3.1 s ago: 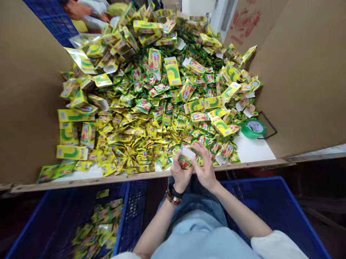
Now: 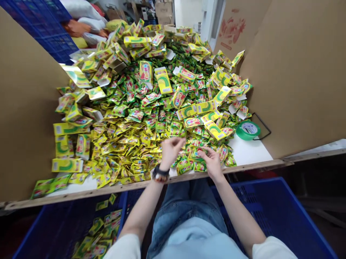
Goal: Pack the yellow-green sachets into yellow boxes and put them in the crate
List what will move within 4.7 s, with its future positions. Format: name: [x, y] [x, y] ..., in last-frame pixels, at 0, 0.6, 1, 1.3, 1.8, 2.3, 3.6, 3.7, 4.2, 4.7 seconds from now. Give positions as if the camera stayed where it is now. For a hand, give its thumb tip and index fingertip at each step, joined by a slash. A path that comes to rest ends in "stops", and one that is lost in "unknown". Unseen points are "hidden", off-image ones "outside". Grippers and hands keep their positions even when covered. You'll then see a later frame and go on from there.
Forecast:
yellow box: [179, 98] [175, 114] [174, 143] [178, 153] [182, 166] [186, 170] [55, 257] outside hidden hidden
bunch of yellow-green sachets: [198, 153] [210, 146] [191, 139] [188, 145] [183, 156] hidden hidden hidden hidden hidden
left hand: [185, 139]/[183, 142] [171, 121]/[172, 115] [173, 148]/[175, 141] [180, 158]/[174, 147] [189, 168]/[180, 158] [192, 172]/[182, 162] unknown
right hand: [197, 152]/[198, 149] [208, 148]/[207, 145] [189, 139]/[189, 137] [191, 143]/[189, 142] [183, 157]/[180, 152] [188, 164]/[194, 146] [197, 152]/[191, 144] [196, 151]/[190, 145] [198, 149]/[195, 148] [192, 146]/[194, 147]

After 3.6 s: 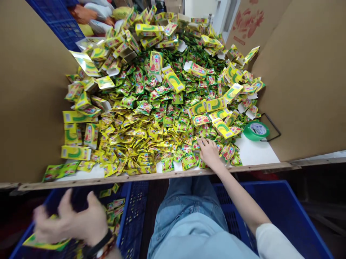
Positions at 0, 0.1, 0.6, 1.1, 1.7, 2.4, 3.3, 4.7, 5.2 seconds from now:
yellow box: [66, 238] [48, 249] hidden hidden hidden hidden hidden hidden hidden
yellow box: [201, 120] [201, 120] [201, 120] [201, 120] [203, 119] [196, 153] [196, 166] [194, 168] [196, 165]
bunch of yellow-green sachets: hidden hidden [202, 146] [201, 143] [223, 146] [216, 141] [198, 155] hidden hidden
right hand: [202, 149]/[196, 140] [202, 147]/[195, 141] [204, 145]/[201, 144] [199, 142]/[201, 143] [219, 143]/[220, 144] [210, 146]/[210, 143] [201, 156]/[197, 148] [193, 166]/[189, 159] [196, 160]/[191, 157]

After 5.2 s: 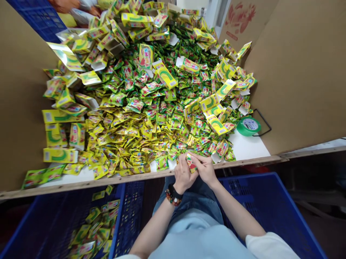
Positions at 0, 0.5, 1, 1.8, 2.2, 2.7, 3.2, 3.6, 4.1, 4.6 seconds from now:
yellow box: [191, 163] [124, 176] hidden hidden hidden hidden hidden hidden hidden hidden
yellow box: [217, 125] [217, 125] [217, 125] [217, 125] [217, 125] [213, 120] [188, 151] [191, 158] [186, 159] [187, 160]
bunch of yellow-green sachets: hidden hidden [180, 144] [187, 152] [201, 148] [229, 150] [203, 141] [194, 148] hidden hidden
left hand: [195, 167]/[188, 154] [140, 175]/[122, 169] [176, 147]/[179, 145] [186, 150]/[184, 150] [198, 145]/[194, 148] [217, 127]/[211, 128] [190, 155]/[186, 139] [194, 160]/[190, 149] [189, 160]/[185, 151] [190, 161]/[185, 151]
right hand: [191, 158]/[186, 155] [188, 157]/[183, 154] [184, 138]/[182, 128] [186, 156]/[183, 149] [202, 147]/[202, 143] [234, 148]/[233, 146] [205, 139]/[202, 136] [198, 149]/[191, 148] [189, 154]/[183, 148] [191, 158]/[183, 151]

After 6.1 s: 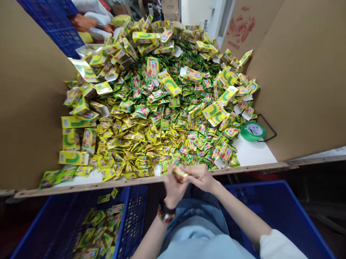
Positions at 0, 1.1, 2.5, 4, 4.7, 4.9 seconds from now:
yellow box: [225, 154] hidden [205, 167] [198, 167] [81, 225] hidden
bunch of yellow-green sachets: hidden [215, 149] [210, 158] hidden hidden hidden
left hand: [178, 173]/[170, 163] [203, 147]/[209, 147] [203, 174]/[205, 157] [202, 170]/[197, 156] [126, 178]/[121, 175] [172, 154]/[175, 153]
right hand: [187, 170]/[182, 162] [218, 150]/[216, 148] [211, 159]/[208, 153] [197, 164]/[193, 158] [210, 151]/[205, 144] [210, 150]/[204, 147]

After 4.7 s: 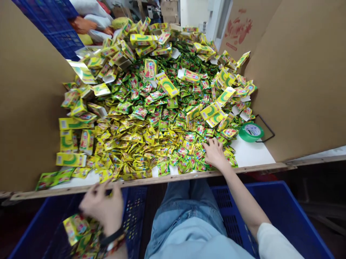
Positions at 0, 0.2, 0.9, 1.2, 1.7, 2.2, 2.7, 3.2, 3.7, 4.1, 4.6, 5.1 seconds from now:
yellow box: [194, 113] [194, 113] [194, 113] [194, 113] [194, 113] [195, 113] [190, 155] [182, 150] [185, 162] [183, 161] [182, 164] [183, 166]
bunch of yellow-green sachets: hidden hidden [198, 144] [196, 151] [197, 148] [220, 147] [189, 137] [191, 142] [187, 152] hidden hidden hidden
left hand: [122, 179]/[118, 177] [170, 156]/[172, 154] [192, 143]/[195, 142] [193, 148]/[194, 142] [201, 151]/[200, 143] [184, 121]/[187, 116] [181, 140]/[185, 145] [187, 155]/[181, 141] [190, 164]/[183, 152] [183, 163]/[179, 154] [189, 167]/[182, 157] [189, 166]/[184, 153]
right hand: [208, 152]/[203, 145] [207, 151]/[202, 148] [199, 149]/[197, 145] [201, 158]/[195, 152] [198, 151]/[199, 142] [217, 147]/[218, 144] [191, 138]/[191, 135] [190, 143]/[187, 141] [189, 155]/[185, 153] [181, 161]/[175, 159] [180, 167]/[175, 160] [181, 168]/[175, 159]

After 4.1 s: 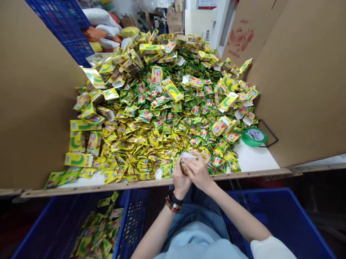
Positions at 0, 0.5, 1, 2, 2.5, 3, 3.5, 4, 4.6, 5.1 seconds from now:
yellow box: [221, 126] [221, 126] [221, 126] [221, 126] [221, 126] [212, 133] [200, 167] [196, 175] [195, 172] [192, 171]
bunch of yellow-green sachets: hidden hidden hidden [192, 151] [203, 157] [238, 147] [202, 157] hidden hidden hidden
left hand: [186, 166]/[183, 157] [192, 170]/[186, 160] [192, 169]/[188, 156] [163, 153]/[166, 151] [195, 145]/[198, 145] [209, 139]/[209, 127] [200, 170]/[197, 158] [202, 176]/[196, 165] [200, 174]/[193, 161] [197, 173]/[194, 159]
right hand: [185, 163]/[180, 161] [185, 169]/[180, 162] [185, 171]/[180, 161] [191, 152]/[191, 150] [201, 158]/[202, 154] [238, 148]/[238, 143] [204, 156]/[198, 157] [202, 165]/[193, 163] [195, 166]/[190, 159] [192, 173]/[187, 162]

